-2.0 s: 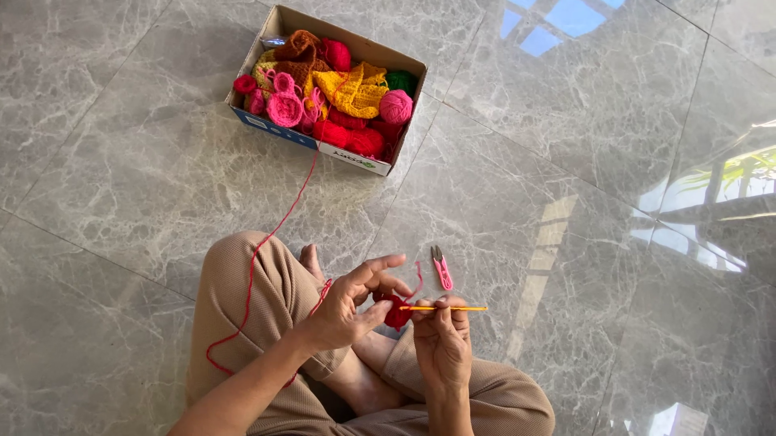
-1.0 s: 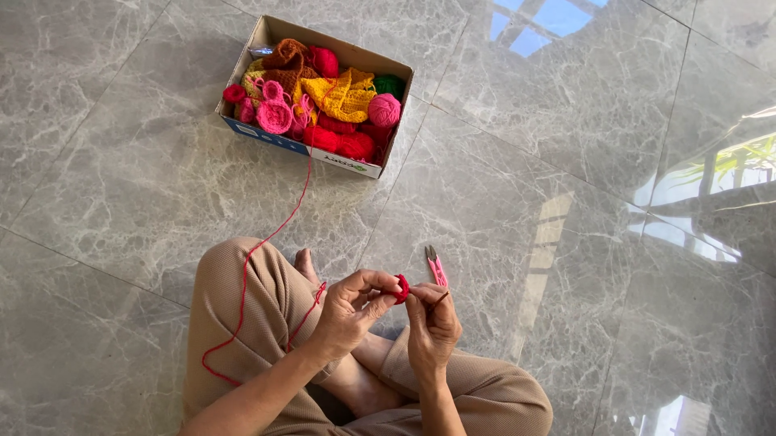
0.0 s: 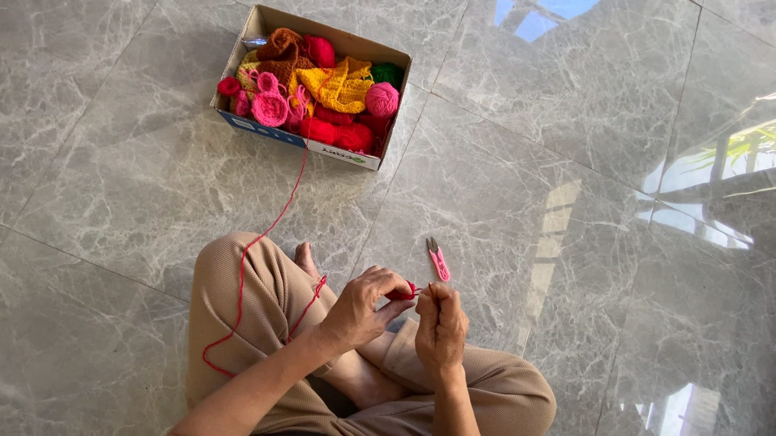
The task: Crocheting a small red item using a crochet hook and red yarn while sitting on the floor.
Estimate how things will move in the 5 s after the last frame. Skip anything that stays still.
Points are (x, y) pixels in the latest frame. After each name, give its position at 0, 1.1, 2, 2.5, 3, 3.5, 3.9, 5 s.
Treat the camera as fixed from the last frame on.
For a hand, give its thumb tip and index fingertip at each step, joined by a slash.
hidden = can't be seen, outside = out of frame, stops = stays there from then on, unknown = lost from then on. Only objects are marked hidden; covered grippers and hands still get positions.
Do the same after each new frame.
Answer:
small red crocheted piece: (403, 291) (399, 273) (400, 275) (408, 281) (406, 288) (404, 289) (398, 292) (399, 294)
gold crochet hook: (427, 291) (450, 310) (439, 332) (435, 331) (446, 318) (422, 338) (420, 336) (439, 302)
left hand: (411, 307)/(409, 297) (382, 271)/(385, 269) (383, 280)/(382, 276) (391, 286)/(392, 283) (397, 293)/(398, 282) (398, 287)/(392, 281) (385, 274)/(399, 275) (397, 310)/(404, 268)
right hand: (425, 298)/(426, 291) (432, 306)/(434, 296) (419, 311)/(419, 311) (415, 308)/(415, 308) (429, 312)/(431, 308) (400, 317)/(404, 316) (397, 313)/(398, 312) (438, 302)/(432, 295)

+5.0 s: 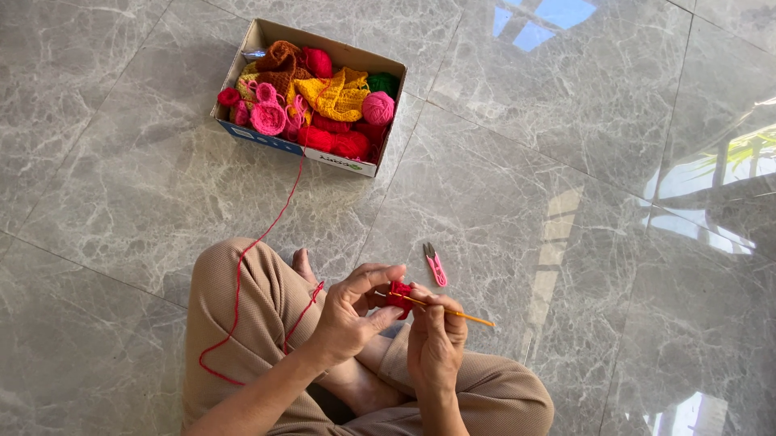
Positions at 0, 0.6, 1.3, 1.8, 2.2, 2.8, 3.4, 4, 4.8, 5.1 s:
small red crocheted piece: (399, 299) (380, 311) (376, 312) (378, 306) (389, 303) (386, 305) (395, 303) (405, 308) (398, 306) (391, 309)
gold crochet hook: (439, 308) (447, 333) (446, 332) (444, 329) (448, 329) (449, 322) (426, 353) (445, 324) (440, 306) (439, 309)
left hand: (398, 315)/(404, 273) (364, 303)/(384, 271) (370, 304)/(377, 273) (370, 309)/(370, 276) (389, 319)/(381, 302) (381, 317)/(383, 289) (406, 324)/(411, 287) (407, 325)/(410, 273) (403, 321)/(400, 269) (387, 322)/(395, 272)
right hand: (438, 308)/(432, 300) (427, 323)/(427, 320) (426, 327)/(426, 324) (429, 326)/(427, 321) (432, 323)/(432, 317) (433, 320)/(435, 312) (402, 322)/(403, 317) (428, 317)/(428, 309) (441, 307)/(434, 296) (440, 309)/(432, 296)

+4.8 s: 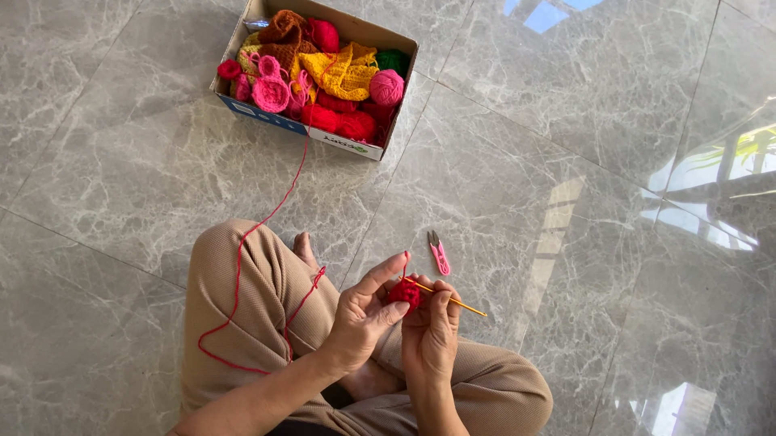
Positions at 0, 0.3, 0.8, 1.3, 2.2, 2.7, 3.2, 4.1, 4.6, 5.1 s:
small red crocheted piece: (404, 296) (396, 299) (388, 296) (384, 308) (379, 296) (393, 297) (378, 300) (382, 266) (395, 276) (394, 275)
gold crochet hook: (445, 297) (444, 299) (438, 296) (447, 321) (446, 330) (452, 328) (442, 336) (447, 300) (449, 279) (441, 284)
left hand: (408, 312)/(406, 258) (391, 311)/(401, 260) (384, 305)/(392, 266) (373, 311)/(393, 266) (368, 300)/(382, 257) (390, 303)/(392, 275) (369, 295)/(373, 273) (384, 282)/(383, 264) (387, 287)/(386, 257) (387, 282)/(382, 258)
right hand: (446, 298)/(439, 286) (446, 300)/(438, 286) (445, 296)/(437, 284) (437, 321)/(436, 309) (430, 324)/(429, 318) (438, 324)/(438, 314) (426, 329)/(424, 325) (456, 294)/(447, 290) (426, 282)/(419, 272) (408, 286)/(418, 272)

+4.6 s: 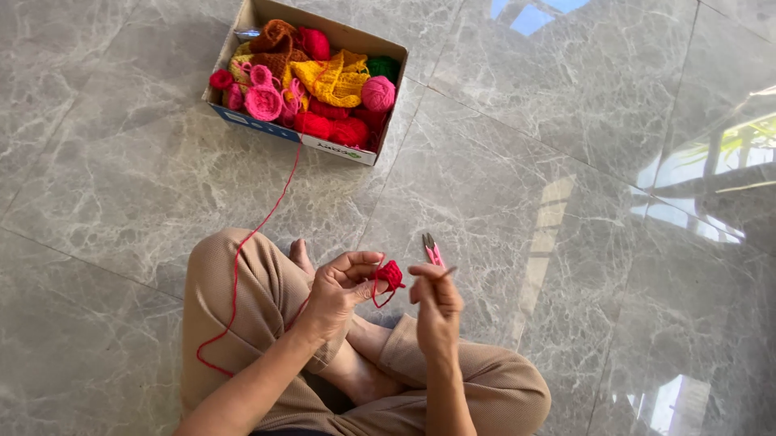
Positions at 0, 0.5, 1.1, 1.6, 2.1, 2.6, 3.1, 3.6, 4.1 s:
small red crocheted piece: (388, 276) (387, 275) (375, 260) (386, 265) (390, 271) (395, 273) (399, 284) (398, 289) (399, 291)
gold crochet hook: (441, 277) (434, 282) (433, 280) (437, 276) (437, 278) (479, 305) (462, 299) stops
left hand: (380, 287)/(378, 257) (380, 282)/(375, 258) (362, 265)/(362, 250) (370, 270)/(368, 255) (375, 271)/(375, 257) (380, 273)/(383, 258) (386, 286)/(388, 268) (387, 291)/(389, 274) (388, 293)/(390, 275)
right hand: (419, 280)/(411, 271) (401, 286)/(411, 271) (421, 288)/(423, 289) (418, 284)/(414, 280) (388, 292)/(406, 276) (490, 308)/(459, 298) (455, 294)/(443, 292) stops

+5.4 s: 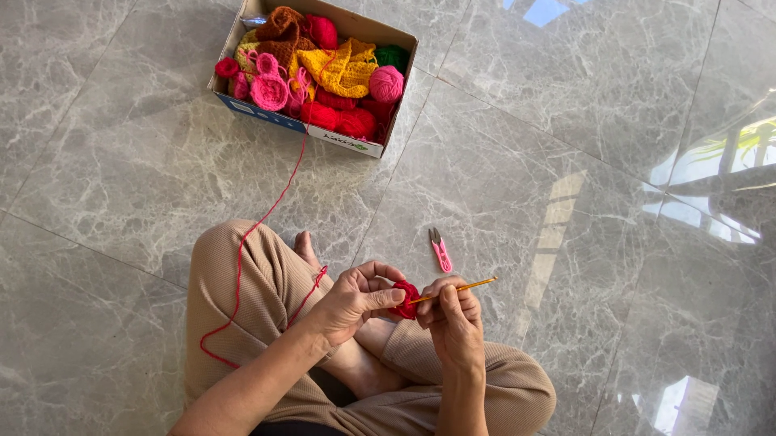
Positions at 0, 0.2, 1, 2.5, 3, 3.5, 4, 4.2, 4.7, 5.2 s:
small red crocheted piece: (404, 299) (403, 298) (391, 301) (382, 254) (391, 260) (392, 267) (384, 260) (389, 271) (385, 297) (400, 324)
gold crochet hook: (452, 291) (453, 292) (474, 290) (422, 250) (422, 255) (423, 261) stops
left hand: (397, 297)/(399, 280) (396, 295)/(398, 280) (391, 306)/(390, 287) (364, 237)/(378, 230) (383, 247)/(386, 242) (391, 266)/(392, 252) (386, 258)/(377, 251) (388, 271)/(382, 257) (392, 279)/(391, 282) (392, 294)/(412, 309)
right hand: (451, 286)/(434, 292) (449, 287)/(434, 293) (475, 285)/(461, 289) (423, 263)/(421, 253) (375, 281)/(390, 242) (418, 253)/(388, 248) (408, 272)/(444, 232) (385, 286)/(397, 240) (412, 267)/(402, 264) (425, 244)/(413, 246)

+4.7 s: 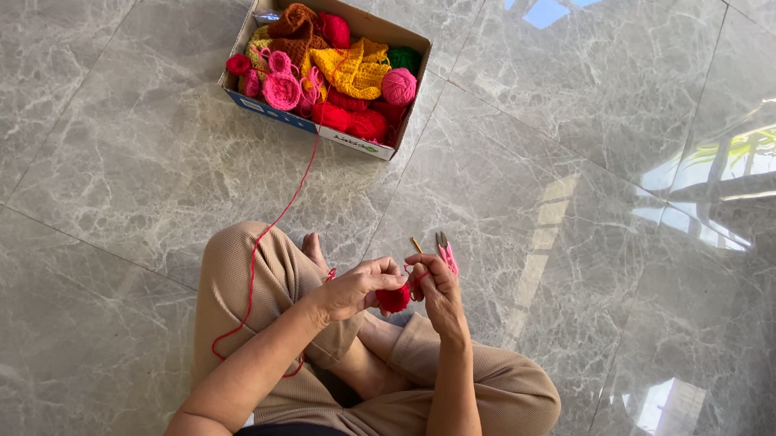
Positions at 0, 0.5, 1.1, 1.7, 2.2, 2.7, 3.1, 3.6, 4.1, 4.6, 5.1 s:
small red crocheted piece: (393, 296) (408, 322) (388, 265) (383, 264) (385, 271) (386, 271) (388, 268) (385, 269) (386, 273) (387, 273) (394, 261)
left hand: (400, 278)/(399, 281) (403, 294)/(423, 309) (359, 241)/(386, 243) (373, 245)/(381, 246) (379, 255)/(383, 254) (385, 258)/(385, 255) (380, 270)/(377, 261) (392, 283)/(382, 258) (387, 286)/(385, 261) (388, 269)/(387, 263) (383, 254)/(384, 255)
right hand: (419, 265)/(409, 263) (432, 243)/(420, 245) (422, 257)/(385, 268) (413, 253)/(402, 260) (392, 266)/(394, 262) (401, 265)/(396, 269) (404, 265)/(403, 262) (401, 266)/(392, 270) (387, 270)/(393, 259) (396, 269)/(397, 266) (411, 263)/(404, 266)

